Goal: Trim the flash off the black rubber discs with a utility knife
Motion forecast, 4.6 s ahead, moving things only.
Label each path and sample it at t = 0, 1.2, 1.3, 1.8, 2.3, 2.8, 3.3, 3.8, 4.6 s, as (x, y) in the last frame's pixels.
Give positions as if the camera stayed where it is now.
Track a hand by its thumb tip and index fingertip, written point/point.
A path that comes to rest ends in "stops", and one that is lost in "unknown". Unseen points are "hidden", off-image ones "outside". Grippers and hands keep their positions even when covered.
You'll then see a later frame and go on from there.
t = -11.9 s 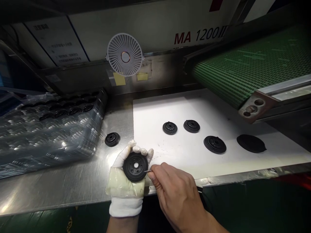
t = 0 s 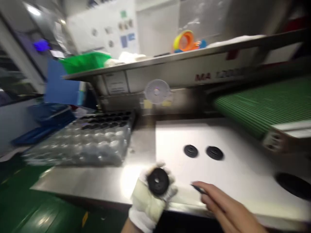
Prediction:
black rubber disc: (158, 181) (172, 183) (172, 183) (173, 181) (169, 183) stops
left hand: (154, 166)/(161, 164) (167, 166)/(168, 165) (167, 166)/(168, 165) (166, 167)/(167, 159) (165, 164)/(166, 161) (166, 168)/(168, 159) (165, 165)/(164, 161) (163, 167)/(162, 163) (162, 168)/(161, 162)

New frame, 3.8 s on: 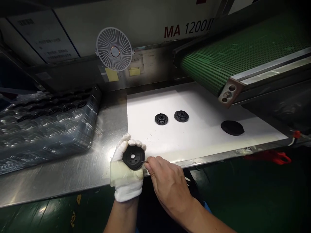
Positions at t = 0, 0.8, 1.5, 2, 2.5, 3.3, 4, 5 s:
black rubber disc: (134, 157) (134, 156) (135, 154) (135, 154) (134, 154) (136, 155) (137, 156) (149, 147)
slim metal utility knife: (145, 162) (144, 163) (143, 163) (143, 162) (144, 161) (146, 162) (149, 159) (180, 174)
left hand: (128, 142)/(127, 137) (127, 143)/(125, 137) (129, 140)/(128, 133) (129, 137)/(129, 133) (130, 137)/(129, 133) (130, 140)/(134, 131) (131, 142)/(135, 133) (143, 130)/(145, 123)
right hand: (149, 162)/(150, 170) (147, 164)/(148, 173) (147, 165)/(147, 172) (147, 163)/(146, 170) (148, 162)/(148, 170) (149, 162)/(149, 169) (152, 161)/(151, 167) (169, 176)/(182, 179)

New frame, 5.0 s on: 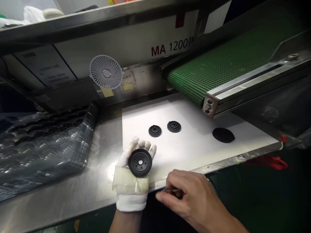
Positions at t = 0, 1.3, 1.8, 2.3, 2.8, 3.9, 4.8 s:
black rubber disc: (140, 162) (101, 161) (107, 156) stops
black rubber disc: (224, 135) (224, 135) (224, 135) (205, 137) (135, 169) (133, 168) (132, 165)
slim metal utility knife: (170, 190) hidden hidden hidden (144, 169) (142, 169) (134, 174)
left hand: (133, 146)/(134, 139) (102, 155)/(102, 148) (177, 148)/(177, 139) (216, 130)/(216, 132) (127, 156)/(126, 153) (125, 152)/(127, 146) (123, 150)/(123, 144)

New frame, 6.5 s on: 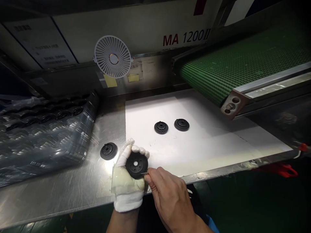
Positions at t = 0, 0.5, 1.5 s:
slim metal utility knife: (145, 173) (147, 171) (149, 168)

